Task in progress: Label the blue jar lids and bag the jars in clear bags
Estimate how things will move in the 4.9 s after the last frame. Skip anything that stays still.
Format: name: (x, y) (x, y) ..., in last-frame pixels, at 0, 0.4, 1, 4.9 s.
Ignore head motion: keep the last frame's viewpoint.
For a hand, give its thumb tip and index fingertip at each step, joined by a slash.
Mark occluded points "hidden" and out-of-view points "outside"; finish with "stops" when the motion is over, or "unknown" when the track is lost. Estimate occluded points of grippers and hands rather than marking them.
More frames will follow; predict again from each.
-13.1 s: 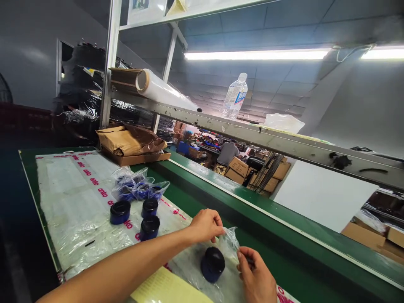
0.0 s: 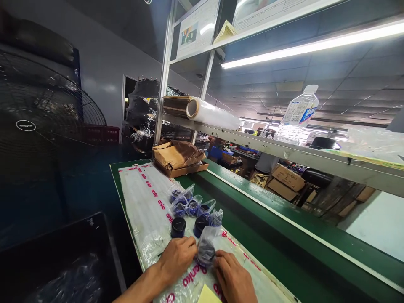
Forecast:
blue jar with dark lid: (206, 252) (209, 252) (226, 249) hidden
small clear plastic bag: (208, 243) (209, 248) (226, 244) hidden
left hand: (190, 252)/(195, 257) (194, 254)/(199, 258) (218, 234)/(222, 237) (164, 240)/(169, 244)

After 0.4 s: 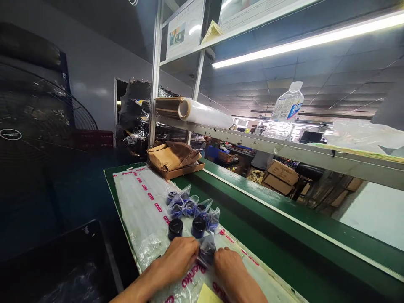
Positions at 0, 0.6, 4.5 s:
blue jar with dark lid: (206, 252) (223, 248) hidden
small clear plastic bag: (207, 248) (222, 242) hidden
left hand: (192, 255)/(197, 259) (215, 233)/(219, 236) (160, 244)/(165, 247)

